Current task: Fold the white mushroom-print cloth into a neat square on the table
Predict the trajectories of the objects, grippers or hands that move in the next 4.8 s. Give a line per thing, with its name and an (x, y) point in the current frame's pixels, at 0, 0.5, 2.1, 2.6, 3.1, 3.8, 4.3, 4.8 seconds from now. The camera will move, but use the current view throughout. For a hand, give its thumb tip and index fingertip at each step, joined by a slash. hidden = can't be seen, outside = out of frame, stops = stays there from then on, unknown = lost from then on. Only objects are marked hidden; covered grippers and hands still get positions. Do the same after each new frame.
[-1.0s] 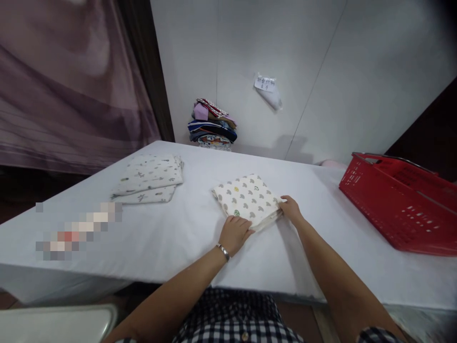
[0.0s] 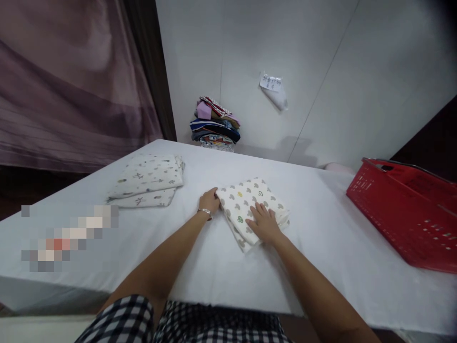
left hand: (218, 198)/(218, 190) (211, 194)/(215, 193) (235, 213)/(232, 211) (228, 208)/(227, 215) (229, 209)/(225, 214) (222, 201)/(221, 206) (229, 207)/(227, 212) (235, 221)/(228, 214)
right hand: (248, 220)/(251, 208) (245, 221)/(249, 208) (276, 200)/(276, 203) unknown

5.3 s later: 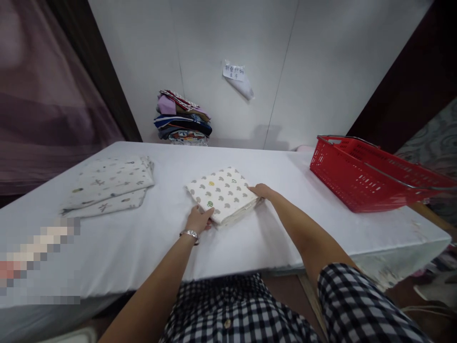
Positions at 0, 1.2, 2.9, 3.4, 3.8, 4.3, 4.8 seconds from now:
folded white mushroom-print cloth: (224, 194) (226, 193) (245, 203) (239, 205) (241, 203) (239, 204) (237, 207)
left hand: (214, 208)/(199, 205) (211, 228)/(226, 212) unknown
right hand: (246, 189)/(253, 194) (254, 183)/(253, 185) (264, 160)/(261, 167) (237, 196)/(234, 190) (221, 242)/(219, 219) (222, 242)/(220, 221) (256, 187)/(257, 185)

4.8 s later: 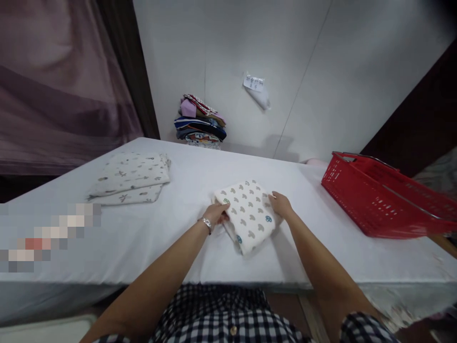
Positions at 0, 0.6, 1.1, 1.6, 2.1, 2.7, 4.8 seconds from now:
folded white mushroom-print cloth: (247, 213) (244, 213) (243, 213) (244, 214) (242, 213) (244, 213) (222, 206)
left hand: (231, 203)/(229, 207) (222, 207)/(221, 208) (219, 203)/(220, 206) (229, 211)/(229, 215) (225, 217)/(220, 215) (237, 206)/(228, 193) (212, 180)/(204, 174)
right hand: (267, 195)/(268, 194) (264, 199)/(266, 202) (260, 192)/(263, 198) (260, 193)/(263, 199) (260, 194)/(263, 200) (261, 193)/(263, 195) (239, 223)/(241, 234)

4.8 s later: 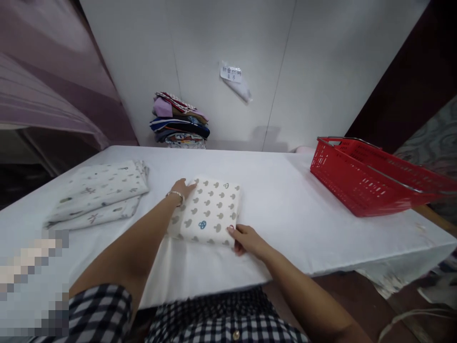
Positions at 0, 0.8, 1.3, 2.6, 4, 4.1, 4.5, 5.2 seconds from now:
left hand: (196, 184)/(187, 179) (218, 220)/(216, 207) (228, 225)/(226, 215) (226, 218)/(224, 221) (227, 209)/(224, 216) (227, 209)/(224, 216) (228, 209)/(224, 215) (226, 208)/(224, 207)
right hand: (227, 227)/(231, 238) (226, 257)/(226, 238) (223, 266)/(225, 260) (232, 219)/(234, 221) (236, 217)/(234, 217) (236, 215)/(236, 218) (233, 214)/(237, 218) (233, 212)/(236, 217)

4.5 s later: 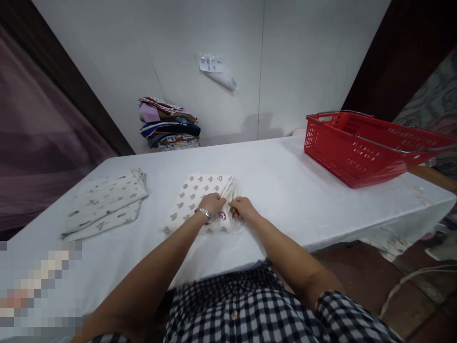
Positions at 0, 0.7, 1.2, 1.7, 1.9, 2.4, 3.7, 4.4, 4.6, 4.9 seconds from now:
left hand: (223, 200)/(221, 206) (221, 199)/(220, 199) (227, 203)/(224, 201) (220, 203)/(219, 200) (219, 202)/(218, 198) (220, 203)/(219, 198) (191, 199)/(182, 197) (186, 203)/(177, 199) stops
right hand: (229, 204)/(233, 207) (227, 202)/(231, 205) (229, 203)/(230, 205) (233, 200)/(232, 199) (229, 200)/(231, 205) (228, 200)/(232, 204) (222, 215)/(222, 214) (221, 216)/(224, 214) (219, 216)/(220, 210) (223, 222)/(219, 213)

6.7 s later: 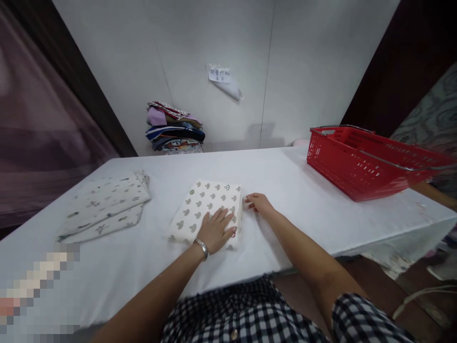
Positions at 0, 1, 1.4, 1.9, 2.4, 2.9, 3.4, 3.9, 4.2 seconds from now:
folded white mushroom-print cloth: (209, 212) (208, 215) (209, 214) (215, 217) (198, 202) (195, 195) stops
left hand: (235, 228)/(234, 215) (235, 229)/(235, 216) (236, 228)/(235, 216) (189, 208)/(182, 209) (180, 189)/(172, 183) (208, 211)/(204, 199) (191, 219)/(190, 211) (191, 222)/(190, 213) (188, 224)/(190, 213)
right hand: (247, 198)/(246, 198) (235, 188)/(239, 191) (238, 190)/(240, 194) (234, 190)/(237, 190) (229, 188)/(230, 185) (230, 187)/(229, 189) (232, 196)/(230, 187) stops

